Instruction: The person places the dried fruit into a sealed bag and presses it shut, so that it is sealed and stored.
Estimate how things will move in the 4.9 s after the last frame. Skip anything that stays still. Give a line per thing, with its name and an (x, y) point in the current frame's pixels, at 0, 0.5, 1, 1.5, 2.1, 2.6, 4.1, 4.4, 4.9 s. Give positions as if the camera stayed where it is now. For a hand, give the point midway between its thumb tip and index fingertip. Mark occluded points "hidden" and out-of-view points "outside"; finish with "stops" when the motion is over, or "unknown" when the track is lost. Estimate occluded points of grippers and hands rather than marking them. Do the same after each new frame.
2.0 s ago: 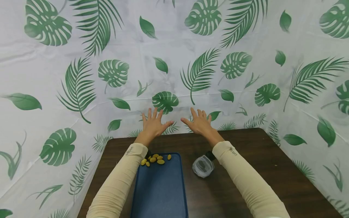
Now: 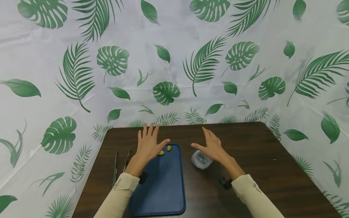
metal tongs: (120, 171) (120, 171) (120, 171) (120, 171) (120, 171) (120, 167) (111, 165) (115, 164) (121, 162)
left hand: (165, 132) (155, 144) (141, 151) (127, 158) (121, 164) (122, 166) (114, 160) (121, 159) (126, 158)
right hand: (200, 135) (201, 149) (201, 154) (201, 154) (203, 156) stops

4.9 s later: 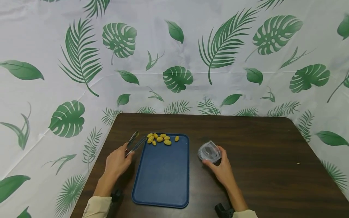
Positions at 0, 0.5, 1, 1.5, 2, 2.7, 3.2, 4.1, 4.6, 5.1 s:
metal tongs: (124, 154) (129, 154) (133, 153) (136, 153) (137, 153) (137, 155) (140, 152) (153, 154) (162, 154) (168, 155)
yellow dried fruit: (151, 139) (151, 139) (151, 139) (151, 139) (151, 139) (153, 138) (158, 135) (172, 139) (183, 140) (190, 144)
left hand: (132, 147) (137, 147) (141, 146) (143, 147) (144, 150) (144, 149) (149, 146) (161, 149) (172, 150) (178, 152)

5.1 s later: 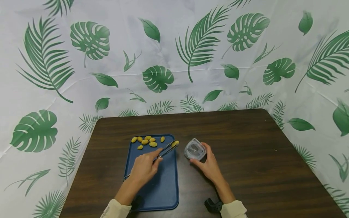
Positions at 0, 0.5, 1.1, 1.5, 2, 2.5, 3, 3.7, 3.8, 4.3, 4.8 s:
metal tongs: (154, 158) (159, 158) (166, 156) (169, 157) (169, 157) (164, 157) (157, 157) (149, 156) (147, 156) (144, 157) (141, 158)
yellow dried fruit: (175, 144) (180, 145) (188, 145) (192, 146) (194, 151) stops
left hand: (164, 153) (170, 153) (178, 152) (181, 153) (181, 152) (174, 151) (167, 151) (158, 151) (157, 151) (152, 151) (149, 150)

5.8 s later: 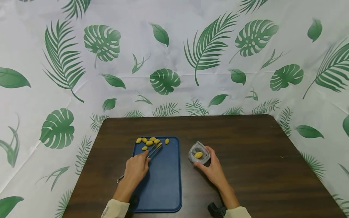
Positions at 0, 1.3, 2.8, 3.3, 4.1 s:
metal tongs: (143, 160) (145, 155) (155, 158) (159, 160) (162, 160)
yellow dried fruit: (159, 145) (164, 137) (176, 143) (181, 145) (184, 146)
left hand: (152, 154) (155, 149) (166, 153) (170, 154) (174, 155)

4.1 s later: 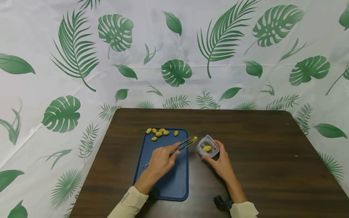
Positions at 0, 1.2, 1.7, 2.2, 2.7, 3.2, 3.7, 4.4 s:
metal tongs: (171, 152) (178, 154) (180, 154) (183, 154) (185, 153) (185, 152) (178, 151) (174, 150)
yellow dried fruit: (193, 139) (200, 143) (203, 143) (206, 144) (208, 144) (204, 144) stops
left hand: (182, 148) (190, 150) (192, 149) (195, 150) (197, 149) (196, 147) (189, 144) (184, 144)

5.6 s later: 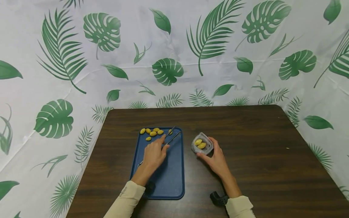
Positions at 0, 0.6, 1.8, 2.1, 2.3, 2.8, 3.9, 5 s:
yellow dried fruit: (171, 132) (171, 132) (170, 132) (171, 131) (171, 131) (169, 129) (173, 125) (181, 130)

